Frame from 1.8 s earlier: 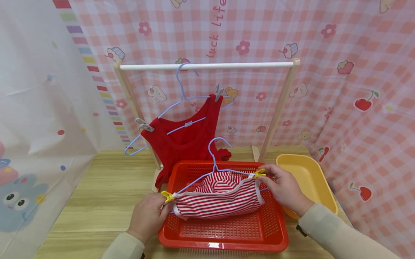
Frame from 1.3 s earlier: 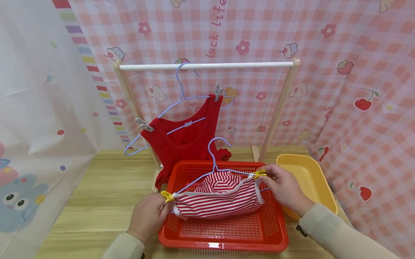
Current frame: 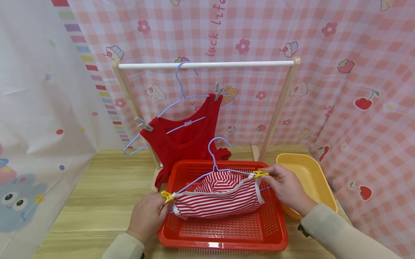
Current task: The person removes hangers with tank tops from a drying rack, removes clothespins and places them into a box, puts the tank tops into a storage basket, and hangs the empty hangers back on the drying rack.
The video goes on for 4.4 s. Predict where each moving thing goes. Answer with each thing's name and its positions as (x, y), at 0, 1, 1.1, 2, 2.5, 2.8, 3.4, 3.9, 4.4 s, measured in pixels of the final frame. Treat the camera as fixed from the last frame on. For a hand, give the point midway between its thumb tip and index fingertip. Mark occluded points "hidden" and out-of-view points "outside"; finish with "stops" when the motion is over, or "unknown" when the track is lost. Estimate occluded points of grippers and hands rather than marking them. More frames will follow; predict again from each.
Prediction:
yellow clothespin: (260, 174) (262, 174) (262, 174) (263, 173) (270, 168) (276, 166) (280, 166) (288, 167) (293, 173)
right hand: (258, 174) (261, 174) (261, 174) (262, 172) (268, 167) (273, 164) (277, 164) (280, 164) (285, 171)

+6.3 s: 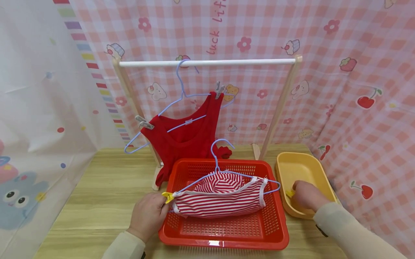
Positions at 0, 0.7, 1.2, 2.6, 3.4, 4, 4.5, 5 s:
red and white striped tank top: (220, 198) (220, 198) (220, 198) (239, 185) (232, 187) stops
right hand: (290, 192) (286, 185) (274, 174) (187, 186) (173, 193) (172, 197) (169, 199) (170, 200)

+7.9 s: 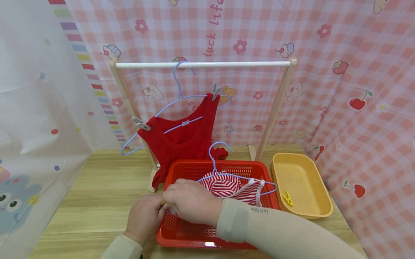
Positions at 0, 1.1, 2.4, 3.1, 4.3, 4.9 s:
red and white striped tank top: (228, 189) (229, 189) (233, 187) (191, 207) (213, 200) (217, 200)
yellow clothespin: (165, 204) (167, 201) (181, 194) (192, 191) (233, 174) (267, 163)
right hand: (169, 203) (171, 200) (182, 193) (191, 190) (227, 174) (261, 162)

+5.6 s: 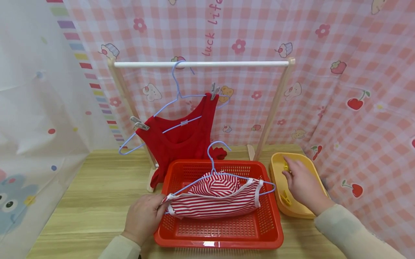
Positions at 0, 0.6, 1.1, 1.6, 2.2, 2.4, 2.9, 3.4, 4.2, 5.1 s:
yellow clothespin: (286, 168) (290, 178) (292, 186) (291, 186) (287, 189) stops
right hand: (279, 163) (284, 175) (286, 182) (286, 185) (284, 187) stops

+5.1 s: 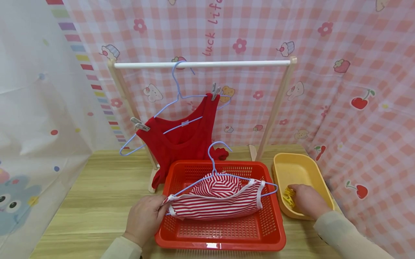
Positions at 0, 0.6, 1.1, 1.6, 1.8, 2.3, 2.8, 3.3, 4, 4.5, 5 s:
right hand: (287, 189) (289, 191) (292, 190) (291, 190) (292, 190) (289, 177) (273, 167) (256, 174) (249, 180) stops

